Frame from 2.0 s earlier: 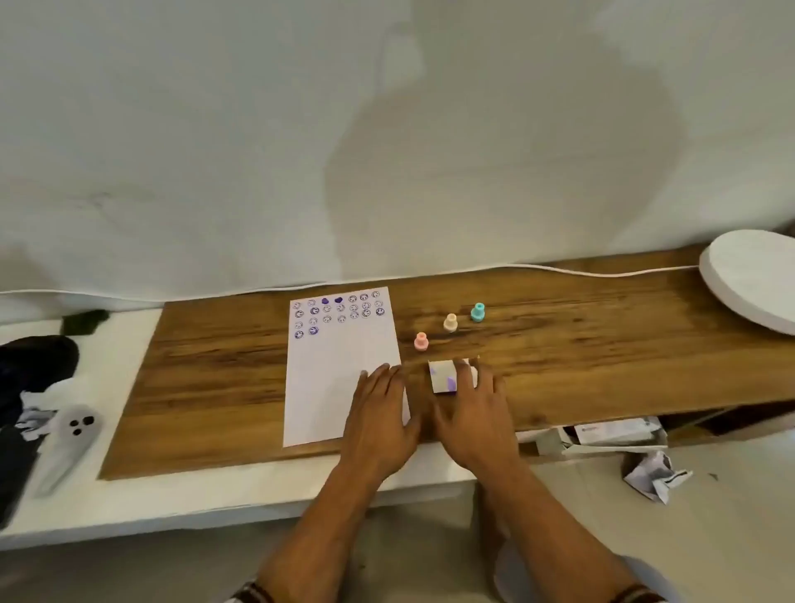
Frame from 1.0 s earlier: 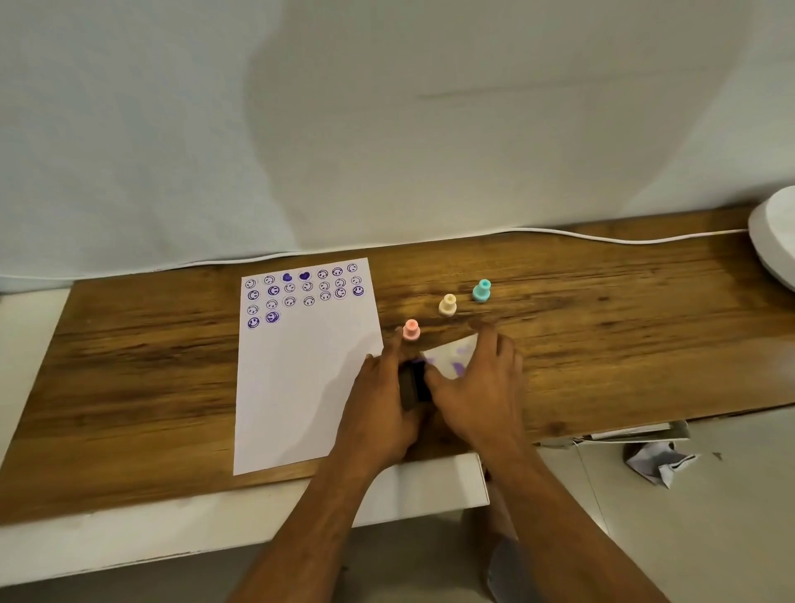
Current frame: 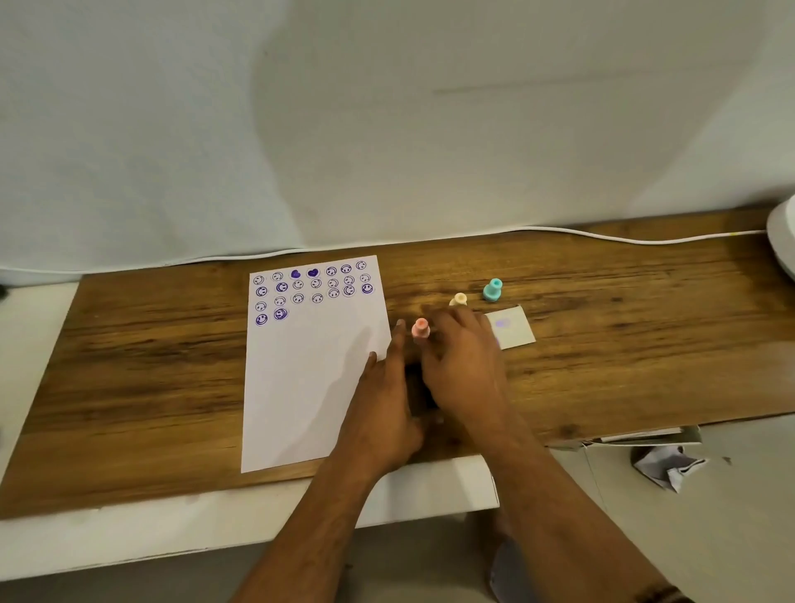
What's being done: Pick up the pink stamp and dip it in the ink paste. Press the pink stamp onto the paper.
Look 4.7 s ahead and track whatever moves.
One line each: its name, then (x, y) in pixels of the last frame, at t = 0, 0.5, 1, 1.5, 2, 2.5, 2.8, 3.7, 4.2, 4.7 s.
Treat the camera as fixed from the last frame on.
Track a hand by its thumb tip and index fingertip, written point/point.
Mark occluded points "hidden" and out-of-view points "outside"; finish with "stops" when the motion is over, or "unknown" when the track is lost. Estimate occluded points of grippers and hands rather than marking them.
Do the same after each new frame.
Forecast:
pink stamp: (421, 327) (415, 329) (407, 337) (424, 331) (437, 375) (436, 376) (435, 377) (422, 363) (296, 304) (294, 308)
small pink stamp cap: (420, 333) (404, 335) (396, 341) (375, 333) (350, 331) (350, 336) (345, 334) (271, 339) stops
left hand: (448, 408)/(405, 319) (395, 355)/(384, 326) (398, 352)/(389, 330) (375, 340)/(369, 325) (352, 338)/(343, 323) (351, 343)/(342, 329) (348, 343)/(338, 328) (275, 346)/(269, 334) (275, 352)/(267, 343) (274, 351)/(267, 342)
right hand: (419, 331)/(426, 313) (420, 329)/(421, 314) (414, 340)/(412, 323) (431, 335)/(431, 313) (438, 376)/(435, 359) (437, 392)/(437, 364) (435, 386)/(431, 359) (415, 358)/(416, 345) (294, 308)/(295, 296) (295, 307)/(292, 296)

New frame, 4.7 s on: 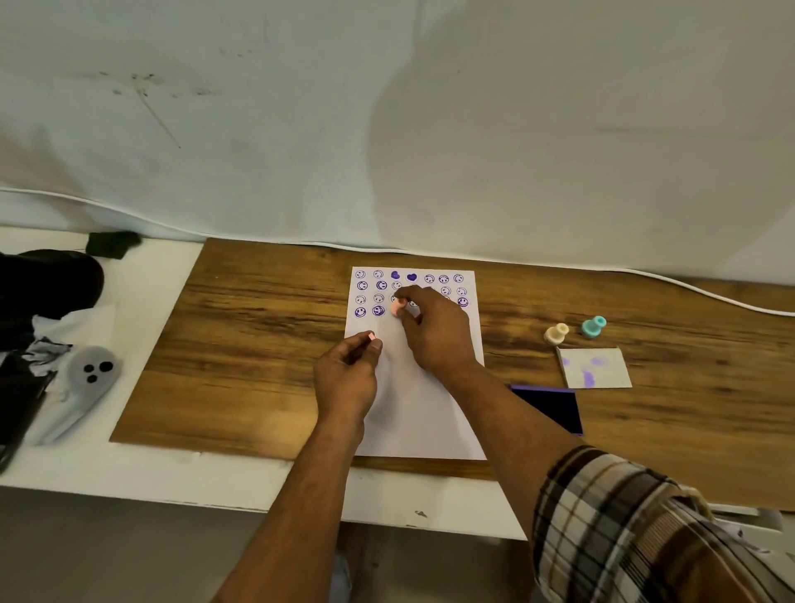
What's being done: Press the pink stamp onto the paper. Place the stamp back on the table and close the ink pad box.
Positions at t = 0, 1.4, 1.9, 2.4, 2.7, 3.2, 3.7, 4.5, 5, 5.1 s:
pink stamp: (399, 306) (394, 309) (522, 357) (514, 369) (505, 374) (501, 376) (508, 368) (525, 357) stops
small pink stamp cap: (371, 336) (373, 336) (417, 337) (479, 367) (482, 369) (483, 371) (493, 368) (519, 363) stops
left hand: (377, 343)/(371, 333) (377, 340)/(371, 333) (420, 348)/(414, 332) (475, 379)/(473, 357) (478, 379)/(475, 358) (481, 380)/(476, 360) (490, 380)/(482, 360) (502, 406)/(490, 369) (497, 412)/(488, 375) (497, 415)/(489, 375)
right hand: (402, 305)/(399, 294) (404, 303)/(396, 284) (523, 360)/(532, 350) (511, 375)/(518, 357) (504, 382)/(511, 362) (504, 383)/(510, 362) (511, 375)/(514, 354) (532, 351)/(543, 329) (557, 356)/(627, 328) (560, 357)/(630, 327)

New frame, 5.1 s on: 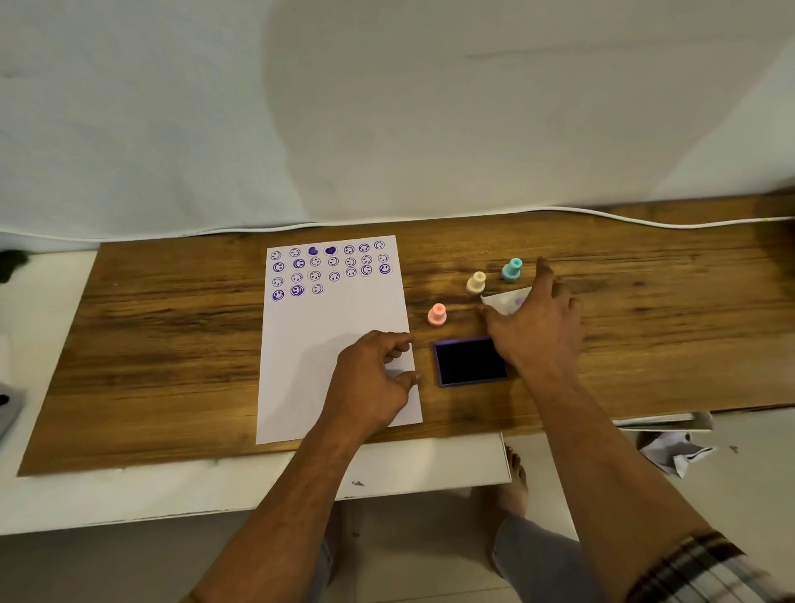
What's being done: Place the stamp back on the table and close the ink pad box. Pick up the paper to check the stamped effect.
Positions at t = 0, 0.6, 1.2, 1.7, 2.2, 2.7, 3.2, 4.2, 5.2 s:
white ink-stained ink pad lid: (512, 306) (482, 357) (467, 364) (466, 364) (468, 350) (453, 351) (476, 341) (448, 346) (448, 346)
purple ink pad: (471, 362) (471, 362) (464, 361) (465, 359) (468, 344) (453, 344) (475, 334) hidden (478, 341)
left hand: (419, 374)/(408, 336) (464, 385)/(436, 305) (457, 393)/(415, 301) (464, 390)/(427, 300) (442, 350)/(425, 323) (425, 348)/(419, 338) (427, 345)/(421, 335) (379, 340)/(376, 325) (295, 326)/(290, 323)
right hand: (480, 306)/(544, 263) (444, 357)/(522, 311) (430, 359)/(503, 324) (479, 342)/(497, 326) (488, 338)/(498, 324) (479, 346)/(484, 336) (499, 333)/(506, 327) (456, 334)/(464, 317) (383, 377)/(386, 351)

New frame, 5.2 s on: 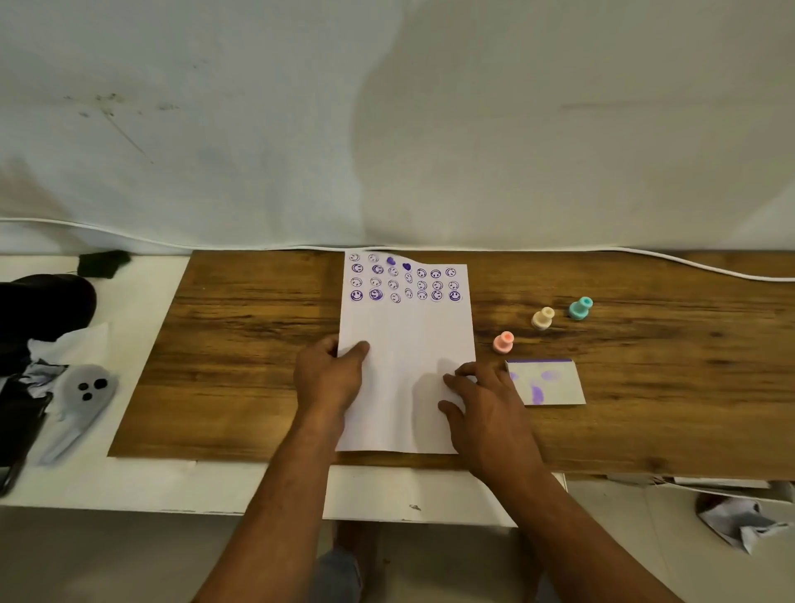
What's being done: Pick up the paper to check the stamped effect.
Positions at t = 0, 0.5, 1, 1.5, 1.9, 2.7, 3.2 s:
white paper sheet with purple stamp marks: (406, 352) (409, 332) (405, 365) (419, 337) (422, 326) (422, 327) (418, 341)
left hand: (366, 343)/(363, 340) (359, 336)/(357, 312) (350, 356)/(357, 341) (357, 345)/(354, 335) (360, 341)/(358, 332) (359, 338)/(355, 329) (360, 343)/(358, 338)
right hand: (445, 403)/(449, 377) (476, 346)/(496, 328) (473, 359)/(481, 356) (489, 342)/(496, 337) (491, 340)/(498, 338) (493, 340)/(499, 336) (485, 343)/(493, 339)

